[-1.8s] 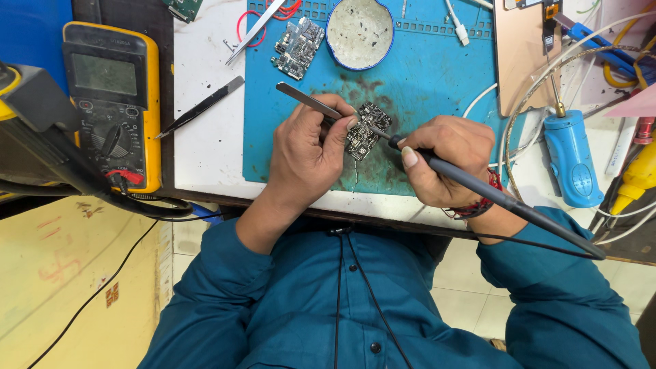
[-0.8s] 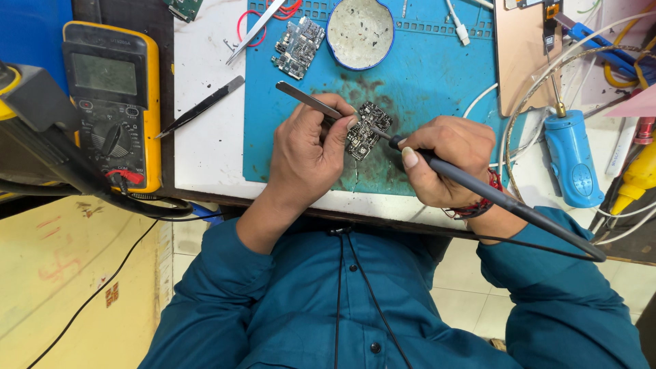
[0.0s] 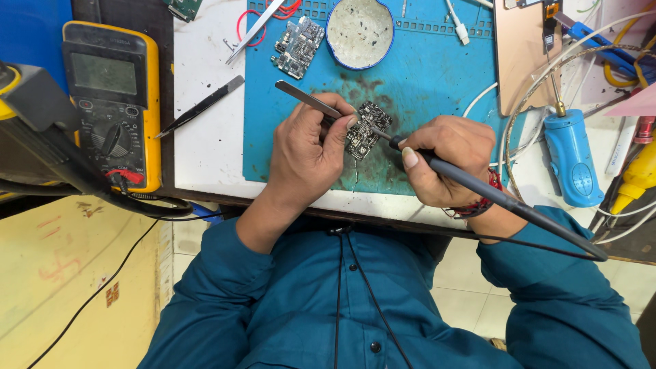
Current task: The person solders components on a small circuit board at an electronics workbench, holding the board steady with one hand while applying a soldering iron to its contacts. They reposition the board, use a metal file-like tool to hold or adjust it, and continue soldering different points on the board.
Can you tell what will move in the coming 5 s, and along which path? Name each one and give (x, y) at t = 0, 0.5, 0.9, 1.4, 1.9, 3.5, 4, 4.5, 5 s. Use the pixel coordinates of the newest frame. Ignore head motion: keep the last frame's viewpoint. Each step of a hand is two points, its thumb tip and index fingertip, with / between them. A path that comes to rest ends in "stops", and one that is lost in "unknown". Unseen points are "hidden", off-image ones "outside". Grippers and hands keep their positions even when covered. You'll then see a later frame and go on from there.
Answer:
grey soldering iron: (477, 186) (477, 185) (477, 185) (477, 186) (477, 186) (473, 174) (478, 179) (485, 170) (484, 188)
flat silver metal tweezers: (315, 103) (315, 102) (315, 102) (314, 103) (314, 103) hidden hidden (292, 99) (314, 114)
right hand: (406, 146)/(413, 145) (405, 146)/(412, 146) (406, 148)/(411, 146) (407, 148)/(413, 147) (408, 147)/(412, 146) (404, 135)/(410, 132) (407, 137)/(412, 132) (412, 133)/(423, 129) (407, 146)/(420, 148)

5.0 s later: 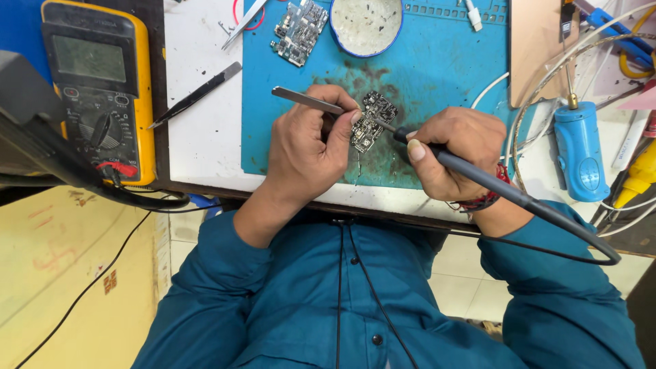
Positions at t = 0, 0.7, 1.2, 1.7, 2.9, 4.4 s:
grey soldering iron: (490, 182) (489, 183) (486, 183) (487, 181) (408, 137) (466, 199)
right hand: (411, 137)/(425, 139) (412, 139)/(421, 142) (412, 140)/(419, 142) (413, 135)/(425, 136) (393, 132)/(384, 102) (405, 151)/(413, 147)

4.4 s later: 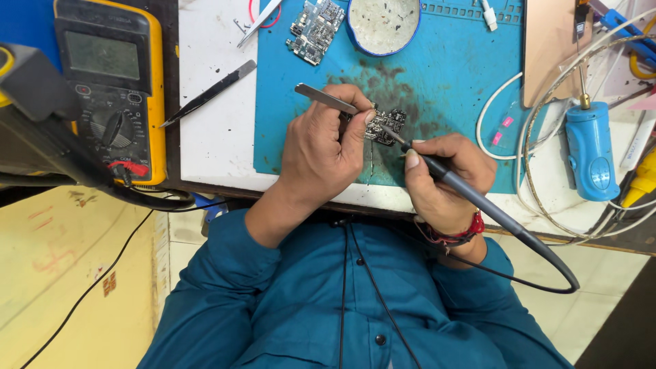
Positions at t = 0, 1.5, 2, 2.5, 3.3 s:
grey soldering iron: (476, 199) (424, 170) (466, 214) stops
right hand: (414, 151)/(423, 147) (400, 144)/(428, 112) (409, 153)/(417, 149) stops

